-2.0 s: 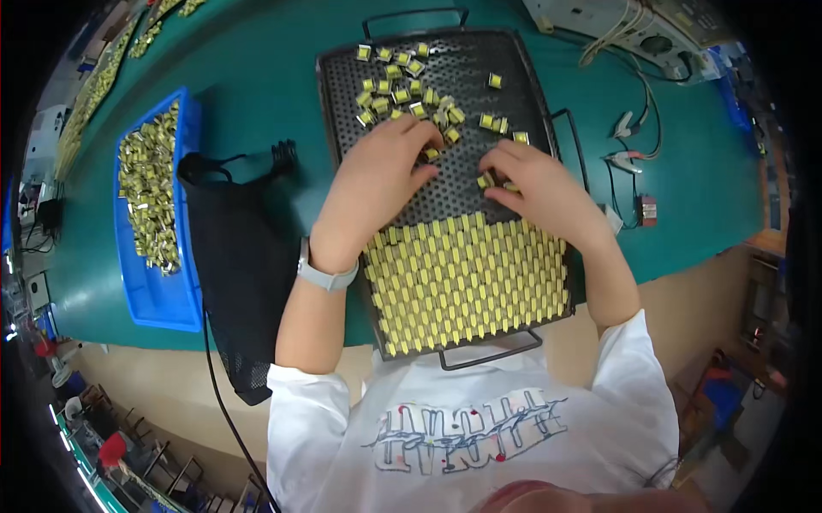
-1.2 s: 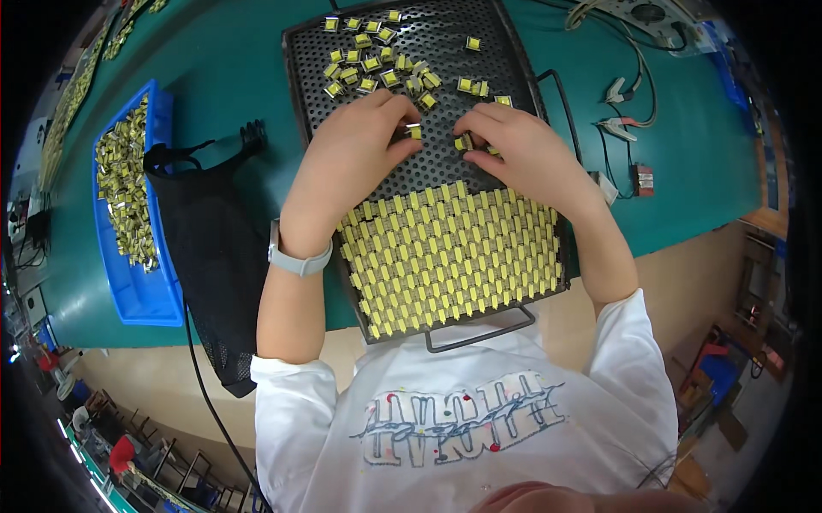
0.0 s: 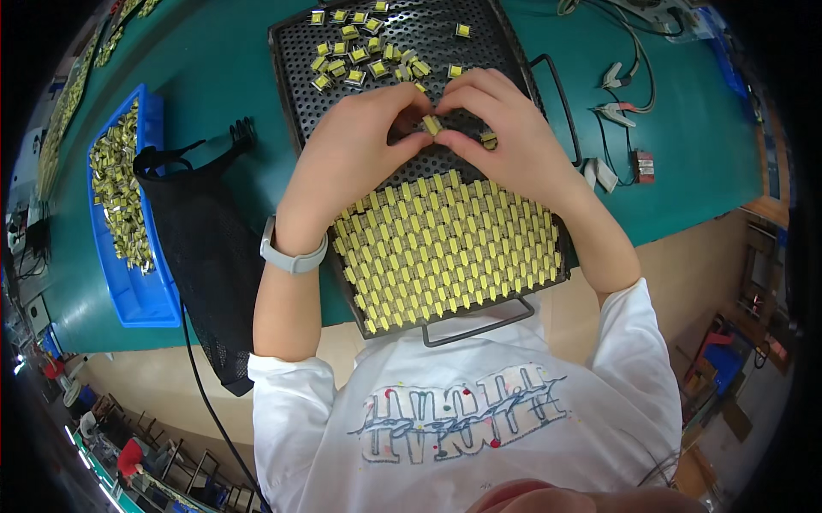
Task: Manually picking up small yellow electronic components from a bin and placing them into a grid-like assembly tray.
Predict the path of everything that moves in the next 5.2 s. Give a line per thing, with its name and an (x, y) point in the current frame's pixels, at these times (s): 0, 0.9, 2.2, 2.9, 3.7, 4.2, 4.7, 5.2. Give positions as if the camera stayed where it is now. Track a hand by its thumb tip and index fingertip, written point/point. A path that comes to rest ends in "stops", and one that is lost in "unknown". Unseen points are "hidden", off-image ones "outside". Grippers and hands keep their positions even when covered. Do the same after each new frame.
small yellow component: (488, 139) hidden (487, 136) (460, 132) (443, 115) (442, 116) stops
left hand: (427, 141)/(423, 117) (427, 133)/(426, 106) (405, 142)/(420, 119) (418, 150)/(430, 124) (443, 126)/(446, 94) (438, 135)/(451, 101) (440, 137)/(442, 98) (435, 138)/(444, 104)
right hand: (448, 138)/(446, 109) (459, 123)/(450, 104) (485, 152)/(476, 130) (465, 146)/(459, 122) (457, 134)/(447, 106) (461, 127)/(450, 109) (460, 129)/(448, 109) (455, 134)/(449, 118)

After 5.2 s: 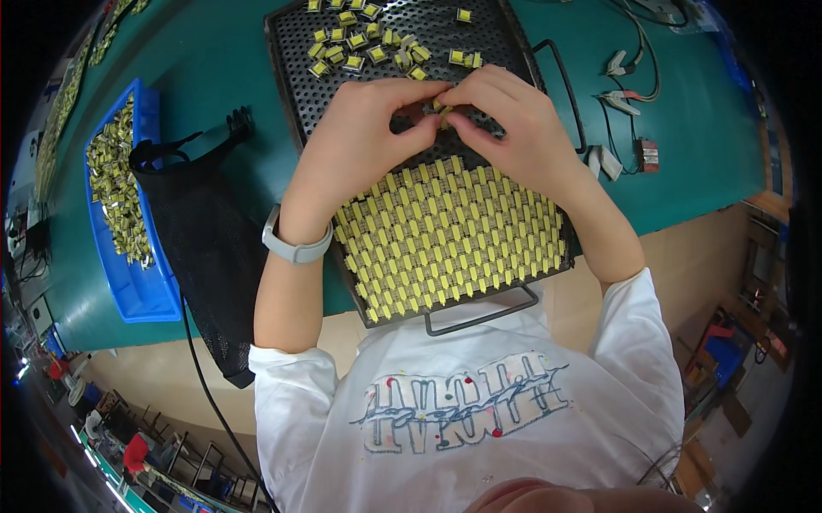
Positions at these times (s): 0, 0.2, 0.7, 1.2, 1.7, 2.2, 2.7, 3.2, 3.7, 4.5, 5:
small yellow component: (441, 106) (442, 104) (444, 105) (447, 114) (441, 118) (436, 122) (439, 121) (453, 102) (459, 115) stops
left hand: (436, 123)/(445, 90) (437, 119)/(444, 88) (434, 104)/(451, 94) (444, 108)/(462, 104) (436, 116)/(465, 103) (429, 120)/(461, 108) (438, 128)/(458, 107) (446, 120)/(449, 88) (416, 91)/(423, 77) (385, 65)/(399, 56) (380, 47)/(395, 39)
right hand: (457, 119)/(450, 103) (458, 117)/(449, 97) (456, 115)/(445, 91) (454, 118)/(451, 101) (450, 125)/(449, 108) (450, 126)/(448, 111) (450, 125)/(448, 111) (458, 119)/(453, 89) (475, 119)/(459, 100) (331, 397)/(321, 389) outside

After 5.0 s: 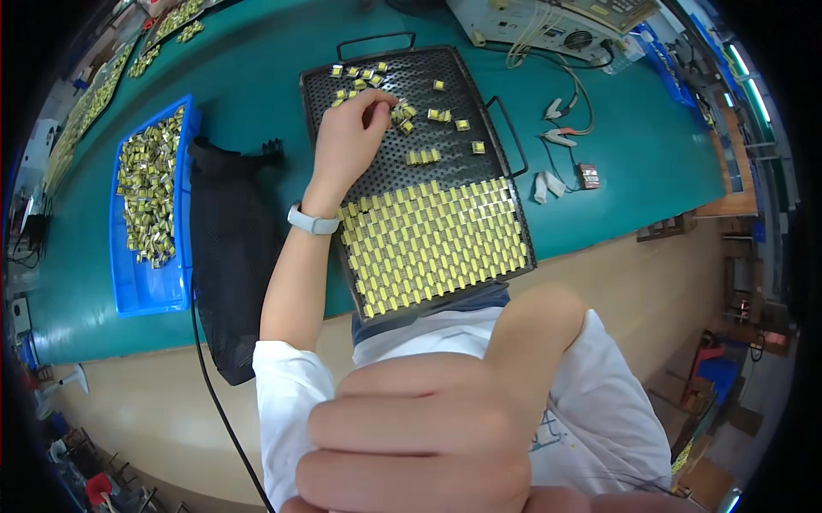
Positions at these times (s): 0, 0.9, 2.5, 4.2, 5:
left hand: (383, 105)/(392, 101) (214, 330)/(185, 358) unknown
right hand: outside/(361, 502) (332, 447)/(327, 434) (746, 349)/(751, 342) (655, 412)/(704, 410) (222, 405)/(149, 384)

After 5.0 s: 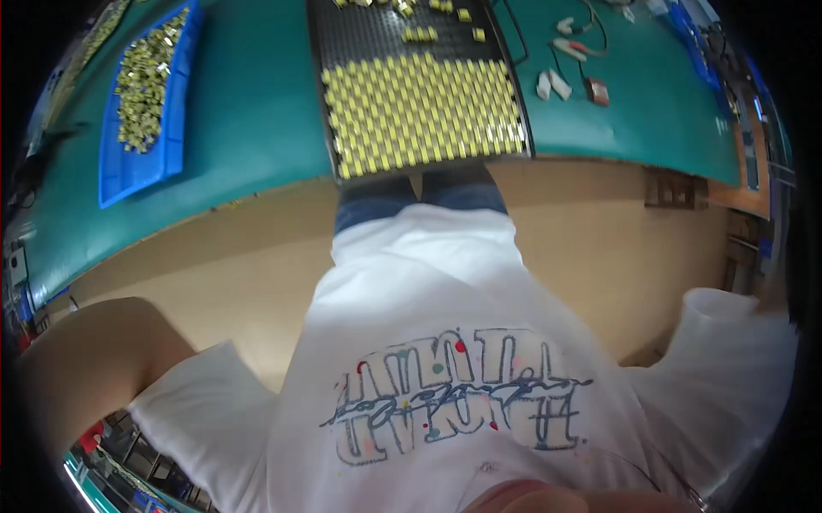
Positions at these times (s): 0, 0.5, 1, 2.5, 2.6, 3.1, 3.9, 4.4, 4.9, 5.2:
black waist bag: hidden hidden (681, 375) (654, 148) (638, 123) (641, 113) (625, 109) stops
small yellow component: (479, 35) (479, 35) (479, 35) (479, 35) (479, 35) (479, 35) (479, 35) (466, 35) (452, 35) (438, 37)
right hand: (148, 174)/(92, 151) (563, 254)/(567, 216) (681, 246)/(693, 234) (651, 166)/(637, 147) (652, 182)/(640, 158) (661, 157)/(652, 143) (568, 222)/(564, 207) (491, 47)/(482, 29) (461, 46)/(450, 27) (451, 49)/(444, 31)

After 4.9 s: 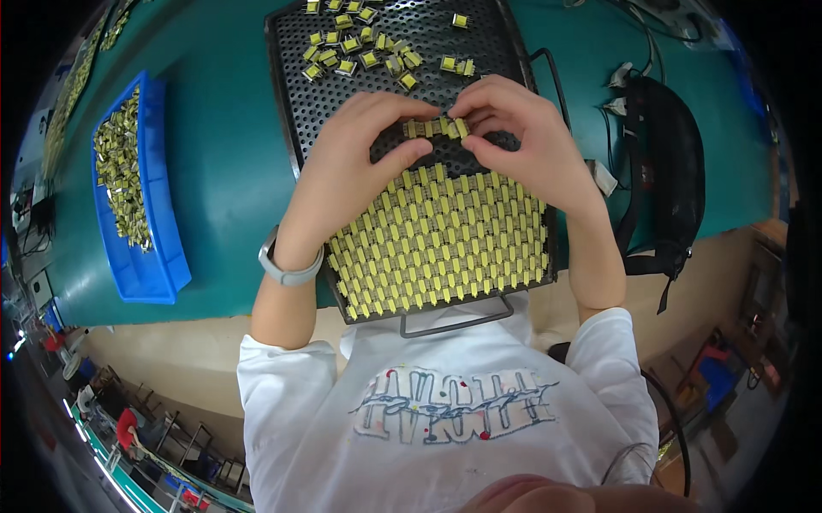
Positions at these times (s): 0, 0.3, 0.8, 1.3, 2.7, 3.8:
small yellow component: (460, 128) (439, 148) (442, 150) (439, 154) (468, 135) (496, 154)
left hand: (427, 146)/(429, 113) (435, 171)/(434, 124) (442, 171)/(432, 135) (441, 173)/(431, 138) (449, 134)/(446, 121) (433, 158)/(439, 136)
right hand: (473, 140)/(457, 111) (459, 159)/(448, 128) (461, 160)/(457, 139) (460, 162)/(449, 149) (477, 130)/(470, 115) (501, 140)/(484, 132)

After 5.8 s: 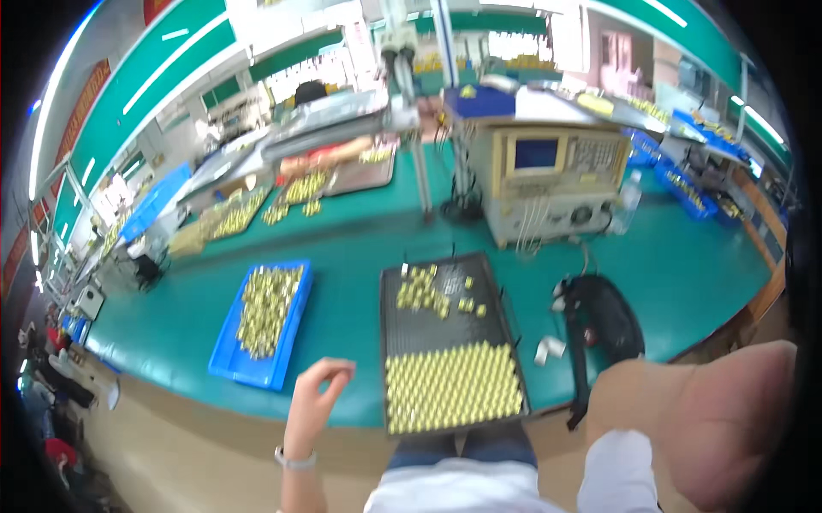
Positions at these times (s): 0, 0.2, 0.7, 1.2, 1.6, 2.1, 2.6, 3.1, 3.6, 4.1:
small yellow component: (462, 304) (462, 304) (462, 304) (462, 304) (462, 304) (459, 310) (456, 318) (450, 325) stops
small yellow component: (470, 305) (470, 305) (470, 305) (470, 305) (470, 305) (466, 312) (462, 318) (457, 325) stops
left hand: (340, 381)/(345, 377) (349, 364)/(354, 355) unknown

